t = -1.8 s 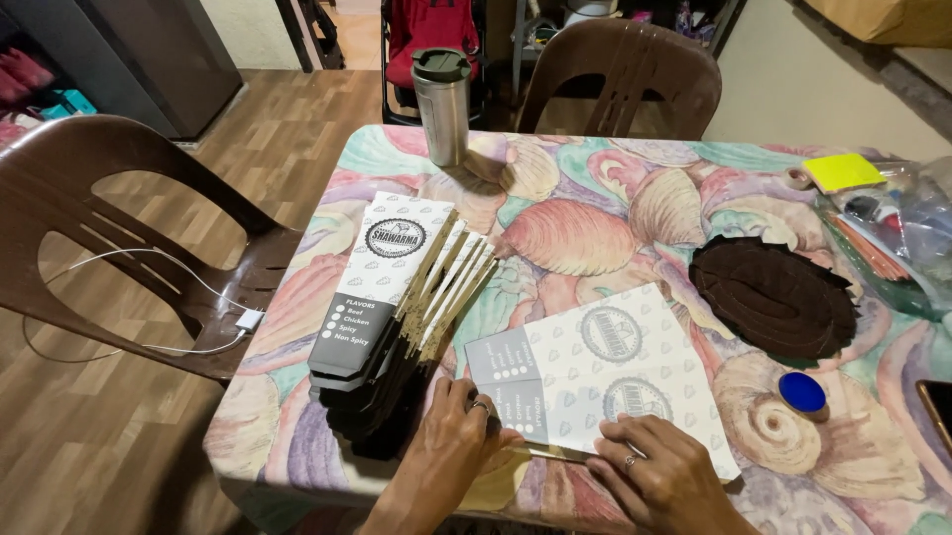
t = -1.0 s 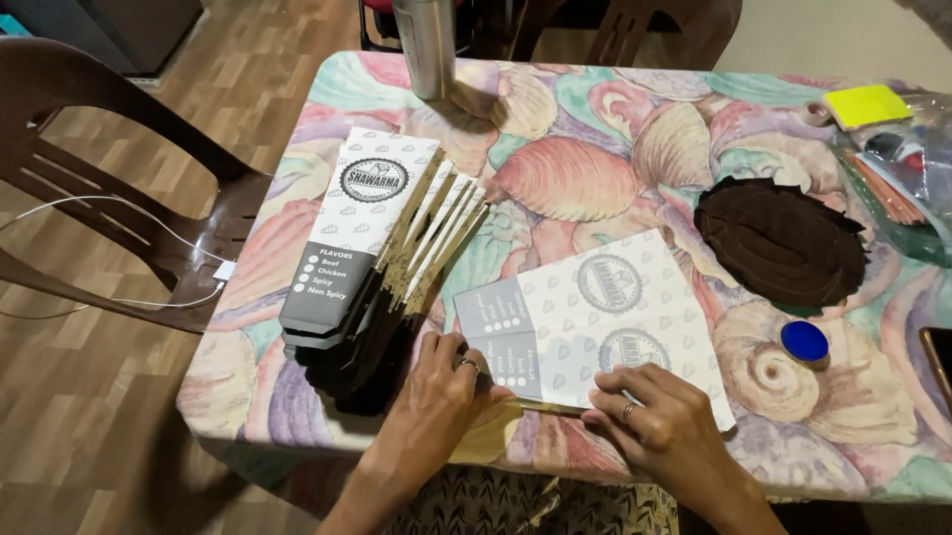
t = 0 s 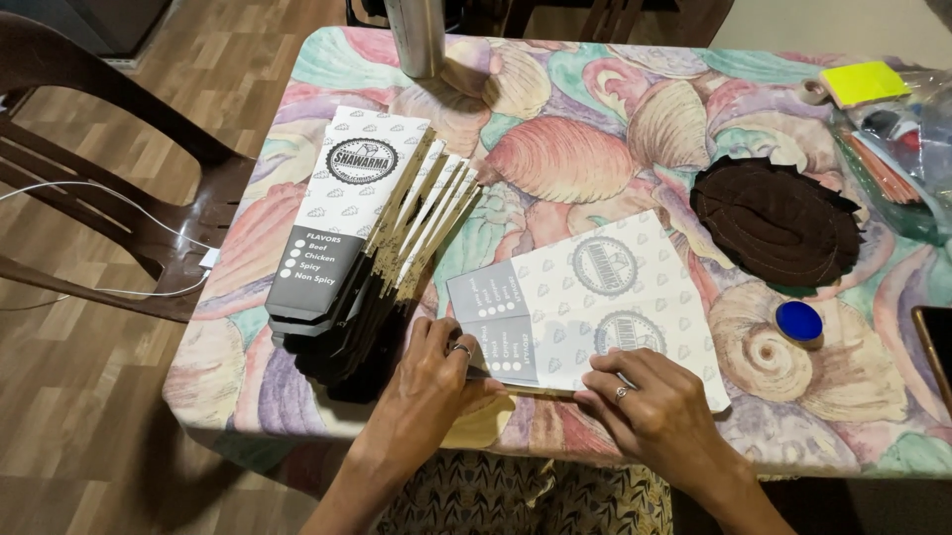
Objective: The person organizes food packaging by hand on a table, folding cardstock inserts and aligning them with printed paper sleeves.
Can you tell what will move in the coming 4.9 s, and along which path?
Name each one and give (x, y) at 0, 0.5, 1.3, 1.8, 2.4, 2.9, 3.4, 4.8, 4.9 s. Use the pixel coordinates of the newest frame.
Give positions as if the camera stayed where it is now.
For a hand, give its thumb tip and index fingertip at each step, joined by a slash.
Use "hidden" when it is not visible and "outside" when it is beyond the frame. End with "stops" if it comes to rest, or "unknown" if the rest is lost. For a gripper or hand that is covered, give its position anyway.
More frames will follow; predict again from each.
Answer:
left hand: (497, 391)/(466, 365) (501, 390)/(465, 365) (488, 394)/(479, 367) (482, 372)/(471, 365) (481, 356)/(463, 364) (513, 395)/(498, 383) (544, 428)/(548, 366) (558, 487)/(586, 363) (559, 486)/(581, 363)
right hand: (580, 400)/(587, 380) (582, 397)/(588, 381) (548, 392)/(548, 375) (550, 383)/(553, 380) (546, 377)/(551, 373) (546, 375)/(553, 373) (587, 378)/(600, 377) (641, 381)/(657, 381) (642, 381)/(658, 380)

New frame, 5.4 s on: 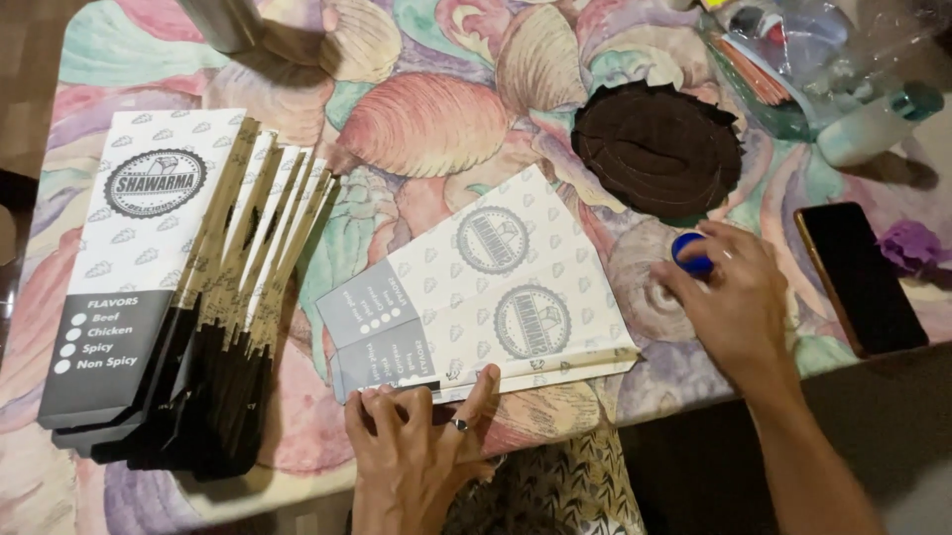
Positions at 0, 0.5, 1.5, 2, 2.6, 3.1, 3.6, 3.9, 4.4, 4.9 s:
printed shawarma paper sleeve: (479, 294) (476, 298) (470, 307) (449, 308) (464, 310) (471, 306) stops
small blue-lidded jar: (692, 253) (554, 371) (603, 364) (452, 400) (383, 405) (410, 408) (440, 411) (299, 402) (281, 411) (281, 411)
left hand: (499, 488)/(490, 367) (498, 482)/(480, 371) (476, 423)/(482, 369) (459, 468)/(407, 396) (499, 479)/(415, 395) (500, 409)/(480, 410) (484, 426)/(461, 413) (337, 409)/(330, 399) (389, 433)/(388, 421) (383, 387)/(381, 369)
right hand: (657, 267)/(683, 260) (545, 403)/(550, 392) (598, 388)/(607, 371) (456, 435)/(451, 400) (411, 414)/(384, 332) (505, 405)/(490, 389) (506, 398)/(489, 384) (504, 406)/(489, 387) (498, 403)/(484, 386) (500, 388)/(491, 375)

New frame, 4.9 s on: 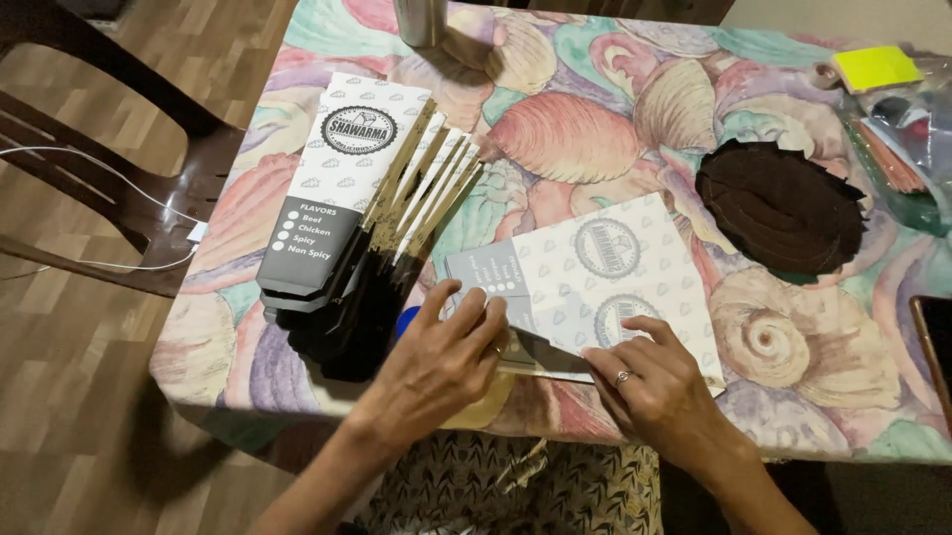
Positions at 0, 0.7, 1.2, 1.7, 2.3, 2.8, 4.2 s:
printed shawarma paper sleeve: (586, 290) (602, 286) (585, 287) (576, 285) (584, 314) (587, 320) (596, 327)
left hand: (490, 339)/(496, 322) (555, 397)/(531, 362) (569, 398)/(537, 339) (564, 395)/(534, 335) (526, 365)/(507, 359) (501, 350)/(503, 339) (530, 374)/(538, 352)
right hand: (589, 370)/(586, 354) (586, 353)/(592, 343) (573, 232)/(570, 219) (580, 253)/(588, 236) (559, 363)/(557, 342) (605, 379)/(597, 358) (676, 390)/(674, 374)

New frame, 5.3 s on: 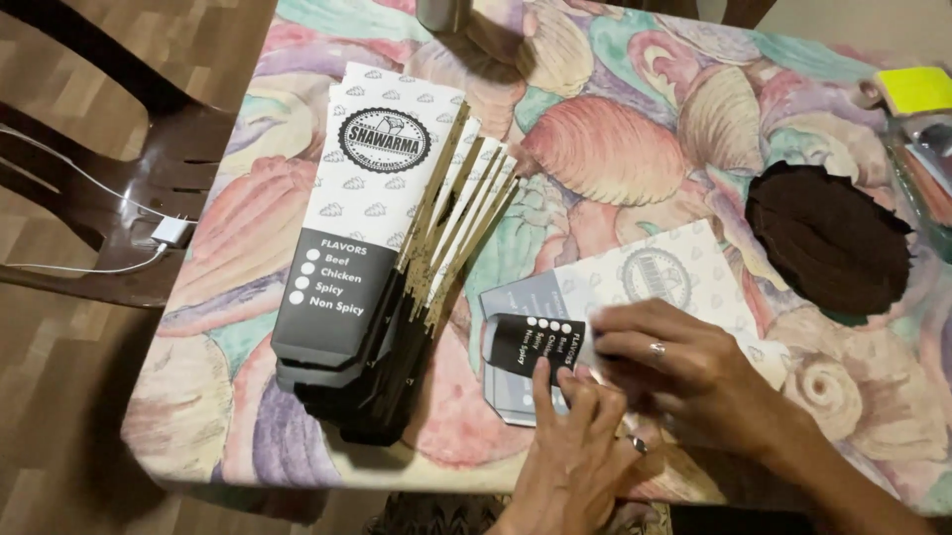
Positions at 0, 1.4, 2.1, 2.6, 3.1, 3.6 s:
printed shawarma paper sleeve: (617, 364) (642, 367) (664, 355) (635, 359) (651, 357) (637, 363)
small blue-lidded jar: hidden (689, 316) (531, 325) (851, 345) (869, 350) (855, 351)
left hand: (635, 458)/(639, 424) (617, 443)/(649, 401) (673, 496)/(658, 405) (652, 513)/(647, 403) (649, 515)/(657, 391) (668, 516)/(701, 413)
right hand: (611, 379)/(601, 352) (694, 345)/(684, 325) (541, 353)/(526, 341) (829, 387)/(847, 350) (781, 461)/(783, 443) (805, 355)/(813, 335)

